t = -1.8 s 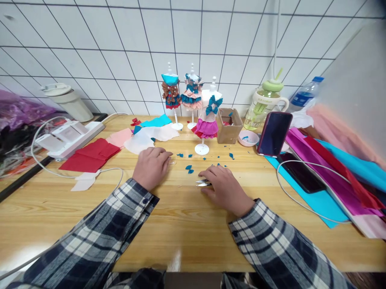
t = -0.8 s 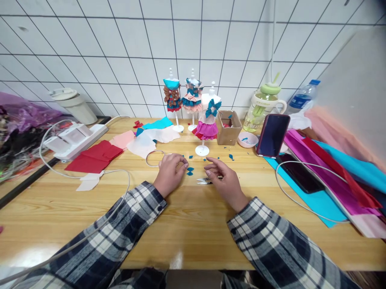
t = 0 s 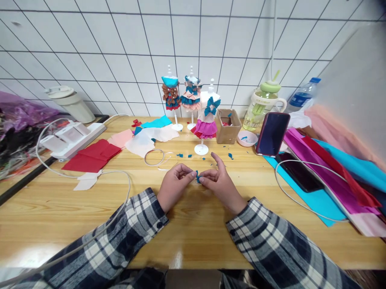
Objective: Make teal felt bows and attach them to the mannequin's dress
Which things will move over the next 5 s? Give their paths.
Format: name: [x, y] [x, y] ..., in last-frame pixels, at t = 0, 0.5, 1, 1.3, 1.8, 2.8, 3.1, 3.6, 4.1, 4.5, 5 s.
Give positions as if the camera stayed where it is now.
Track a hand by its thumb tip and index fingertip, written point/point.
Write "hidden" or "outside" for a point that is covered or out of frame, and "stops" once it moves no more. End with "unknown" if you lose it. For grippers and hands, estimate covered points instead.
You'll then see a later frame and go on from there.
left hand: [198, 174]/[193, 175] [198, 183]/[198, 182] [195, 177]/[193, 180] [196, 178]/[194, 181] [196, 178]/[195, 181] [197, 180]/[196, 181] [196, 179]/[198, 183] [196, 178]/[195, 181] [197, 177]/[196, 177] [198, 180]/[196, 182] [197, 177]/[195, 179]
right hand: [200, 178]/[212, 155] [203, 183]/[205, 159] [202, 179]/[200, 179] [201, 179]/[199, 178] [201, 180]/[199, 180] [208, 176]/[205, 169] [202, 182]/[200, 181] [204, 180]/[198, 177] [198, 183]/[201, 175] [197, 184]/[204, 180] [197, 182]/[199, 179]

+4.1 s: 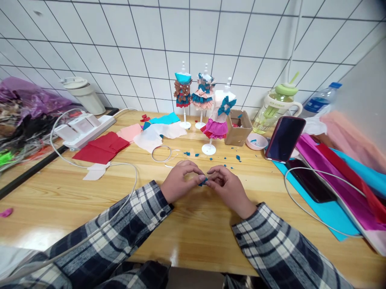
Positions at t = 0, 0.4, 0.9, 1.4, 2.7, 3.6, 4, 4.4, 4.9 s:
small teal bow: [203, 181] [204, 182] [203, 180] [206, 176] [229, 112] [228, 112] [227, 112] [221, 117] [221, 117]
left hand: [205, 177]/[204, 177] [207, 179]/[204, 182] [205, 176]/[203, 178] [205, 179]/[202, 179] [217, 147]/[217, 153] [217, 149]/[216, 154] [213, 147]/[214, 150] [212, 145]/[212, 146] [177, 152]/[174, 150]
right hand: [206, 182]/[209, 175] [205, 184]/[212, 180] [205, 181]/[206, 178] [207, 176]/[209, 175] [231, 116]/[231, 118] [230, 116]/[234, 118] [228, 119]/[234, 118] [221, 160]/[220, 160] [215, 179]/[217, 177]

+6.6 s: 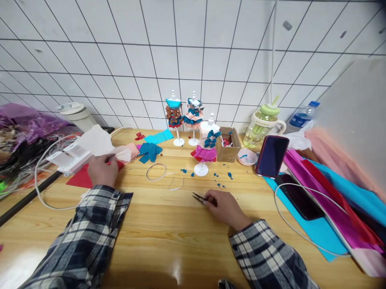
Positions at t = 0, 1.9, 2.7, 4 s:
black thread snips: [204, 200] [211, 199] [216, 196] [223, 188]
pale pinkish-white fabric: [95, 142] [133, 152] stops
long dark teal felt piece: [150, 152] [198, 207] [188, 212] [183, 215]
left hand: [118, 159]/[114, 155] [187, 189]/[195, 197] [193, 196]/[197, 185] [197, 201]/[197, 201]
right hand: [206, 203]/[206, 202] [199, 209]/[197, 193] [214, 188]/[205, 196] [223, 183]/[216, 184]

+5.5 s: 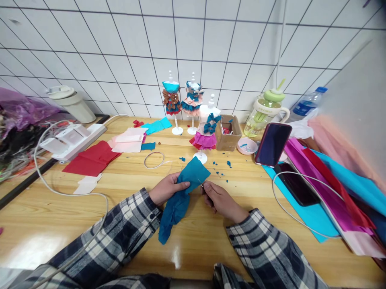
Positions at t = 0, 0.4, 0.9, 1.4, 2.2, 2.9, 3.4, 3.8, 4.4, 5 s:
black thread snips: [206, 193] [202, 191] [201, 190] stops
long dark teal felt piece: [179, 197] [178, 198] [177, 204] [174, 203] [174, 208] [178, 202] [179, 203] [178, 204] [179, 202] [178, 206]

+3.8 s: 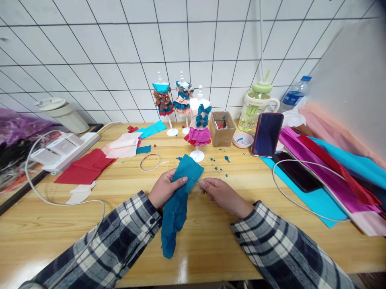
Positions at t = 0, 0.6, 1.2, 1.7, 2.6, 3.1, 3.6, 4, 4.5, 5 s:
long dark teal felt piece: [177, 202] [177, 201] [177, 205] [177, 205] [178, 207] [179, 210] stops
left hand: [189, 179]/[190, 175] [188, 177]/[190, 174] [193, 183]/[194, 178] [192, 182]/[194, 176] [191, 180]/[195, 173] [193, 184]/[198, 176] [194, 184]/[199, 175] [193, 183]/[198, 177] [193, 182]/[197, 178] [196, 185]/[201, 177]

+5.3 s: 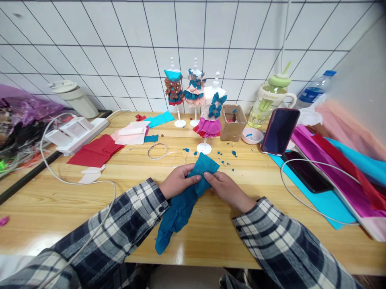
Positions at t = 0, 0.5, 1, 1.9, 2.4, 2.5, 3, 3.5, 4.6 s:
black thread snips: hidden hidden hidden hidden hidden [208, 168] [219, 168] [225, 166] hidden
long dark teal felt piece: [183, 200] [183, 200] [183, 200] [183, 200] [183, 201] [183, 201] [188, 194] [192, 184] [191, 190]
left hand: [204, 178]/[209, 171] [203, 177]/[209, 171] [203, 178]/[210, 169] [204, 180]/[211, 169] [203, 178]/[208, 165] [202, 178]/[208, 166] [203, 176]/[206, 165] [200, 169]/[204, 167] [202, 176]/[208, 168]
right hand: [204, 173]/[208, 186] [204, 173]/[207, 186] [204, 174]/[206, 187] [204, 173]/[210, 187] [208, 169]/[207, 181] [207, 171]/[207, 175] [208, 174]/[211, 174] [225, 159]/[216, 166] [206, 173]/[210, 184]

